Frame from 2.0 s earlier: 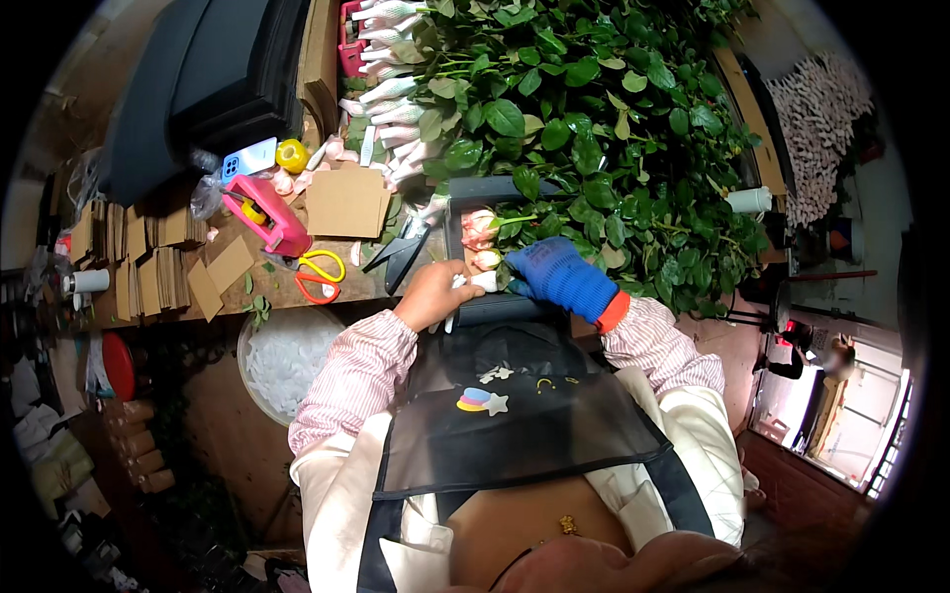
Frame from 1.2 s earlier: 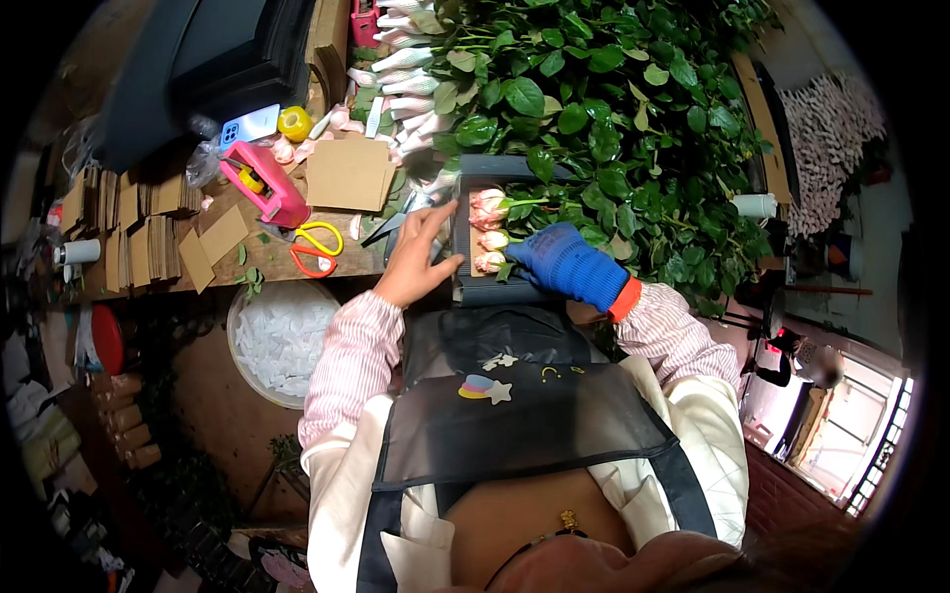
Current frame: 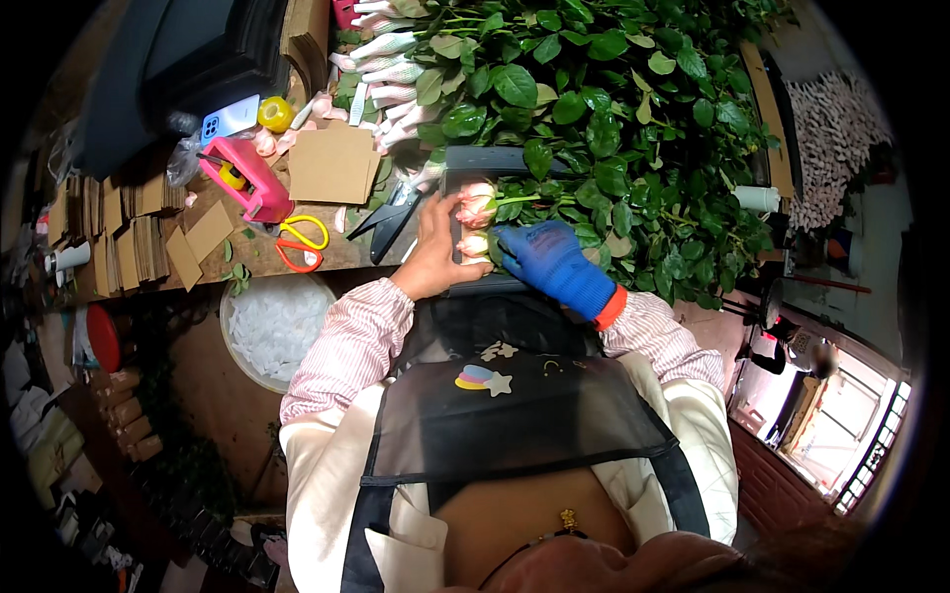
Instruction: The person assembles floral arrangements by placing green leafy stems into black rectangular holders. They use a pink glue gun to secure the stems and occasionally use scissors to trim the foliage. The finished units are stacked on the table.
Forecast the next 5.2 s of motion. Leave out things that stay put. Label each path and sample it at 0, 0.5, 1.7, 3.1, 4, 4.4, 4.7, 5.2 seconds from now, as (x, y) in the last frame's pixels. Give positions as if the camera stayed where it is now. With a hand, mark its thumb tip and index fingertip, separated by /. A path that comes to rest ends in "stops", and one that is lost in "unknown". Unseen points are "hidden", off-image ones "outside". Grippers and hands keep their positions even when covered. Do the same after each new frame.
brown cardboard square: (331, 163) (331, 163) (331, 163) (337, 159) (491, 229) (493, 229) (494, 227) (480, 190)
left hand: (485, 270)/(453, 193) (488, 254)/(454, 191) (486, 222)/(468, 193) (330, 194)/(340, 149) (487, 243)/(486, 208) (491, 271)/(498, 193) (489, 252)/(493, 194) (483, 245)/(498, 229)
right hand: (502, 255)/(508, 240) (506, 253)/(506, 237) (501, 219)/(510, 209) (502, 235)/(500, 203) (518, 221)/(524, 227) (547, 322)/(551, 325) (542, 322)/(537, 292) (503, 207)/(516, 195)

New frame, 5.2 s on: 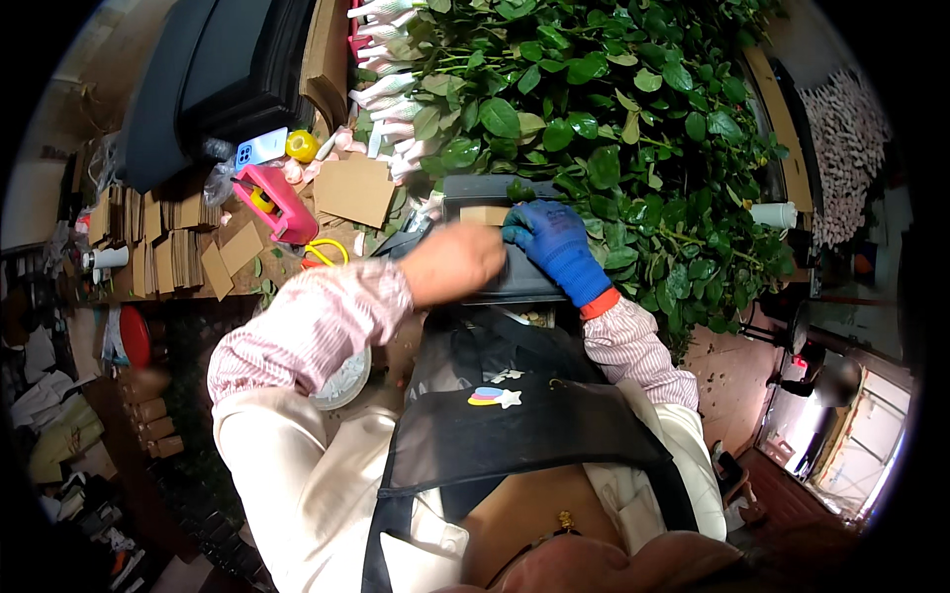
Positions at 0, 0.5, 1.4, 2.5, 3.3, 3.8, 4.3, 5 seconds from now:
black corrugated bouquet wrapper: (505, 255) (513, 246) (506, 245) (508, 243) (507, 245) (507, 250) (523, 231) (518, 247)
black plier stapler: (399, 245) (399, 245) (399, 245) (427, 277) (424, 234) (427, 211) (512, 257) (582, 267)
left hand: (483, 269)/(497, 253) (493, 278)/(510, 251) (413, 261)/(389, 235) (401, 286)/(401, 270) (401, 227)/(402, 217) (403, 214)/(409, 199) (509, 304)/(510, 235) (529, 288)/(545, 233)
right hand: (504, 232)/(517, 222) (503, 210)/(515, 168) (541, 266)/(520, 236) (550, 264)/(529, 233) (546, 265)/(524, 234) (538, 272)/(520, 244) (521, 297)/(548, 229) (586, 309)/(600, 272)

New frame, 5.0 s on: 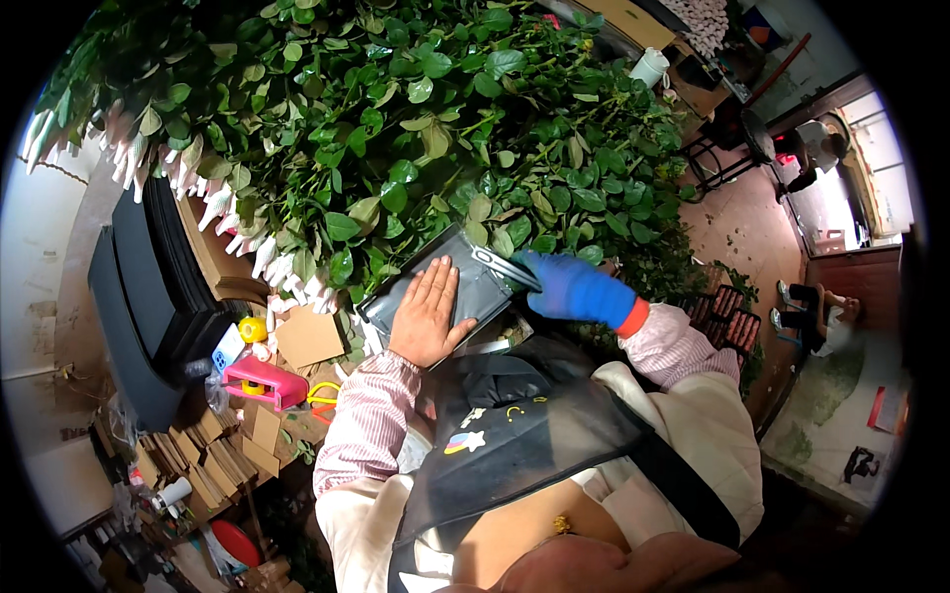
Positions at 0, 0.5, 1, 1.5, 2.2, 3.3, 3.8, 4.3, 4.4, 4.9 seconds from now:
black corrugated bouquet wrapper: (441, 296) (437, 298) (431, 300) (440, 289) (432, 291) (422, 309) (423, 312) (433, 300) stops
black plier stapler: (506, 268) (507, 272) (374, 357) (358, 357) stops
left hand: (472, 320)/(452, 270) (472, 315)/(453, 267) (400, 356)/(363, 336) (437, 308)/(427, 290) (467, 268)/(444, 257) (285, 384)/(290, 395) (305, 391)/(314, 395) (416, 307)/(412, 324) (421, 308)/(414, 329) (307, 395)/(295, 402)
right hand: (533, 299)/(525, 260) (524, 291)/(525, 259) (500, 346)/(496, 337) (527, 290)/(524, 265) (533, 231)/(534, 225) (443, 324)/(431, 316) (432, 335)/(422, 323) (451, 319)/(434, 307) (450, 320)/(433, 309) (413, 333)/(405, 321)

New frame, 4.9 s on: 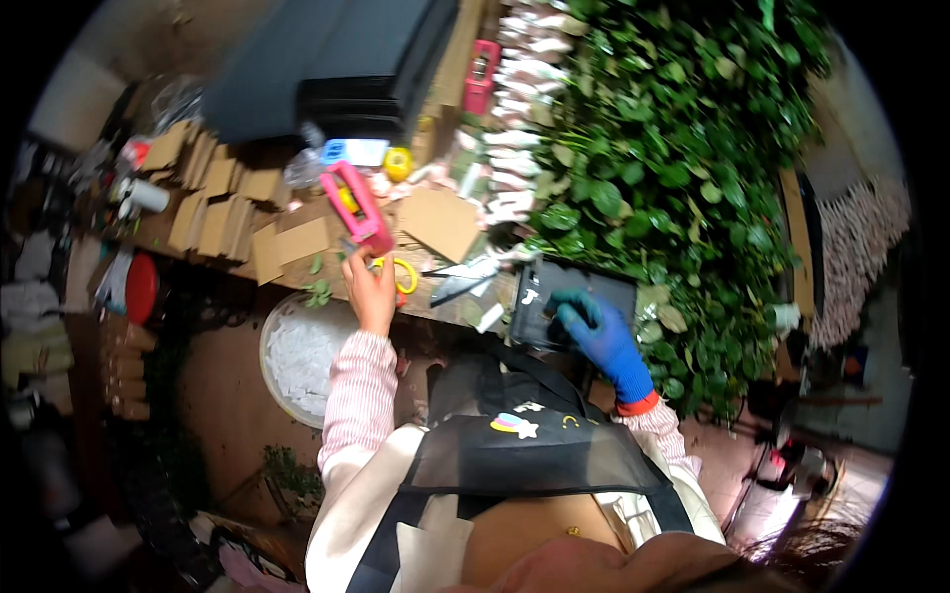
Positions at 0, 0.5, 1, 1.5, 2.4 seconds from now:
left hand: (388, 258)/(368, 251) (414, 294)/(420, 301) (380, 252)/(377, 261) (639, 286)/(643, 278) (461, 289)/(459, 277)
right hand: (562, 315)/(557, 300) (418, 292)/(412, 293) (420, 316)/(423, 311) (658, 359)/(633, 356) (563, 363)/(558, 346)

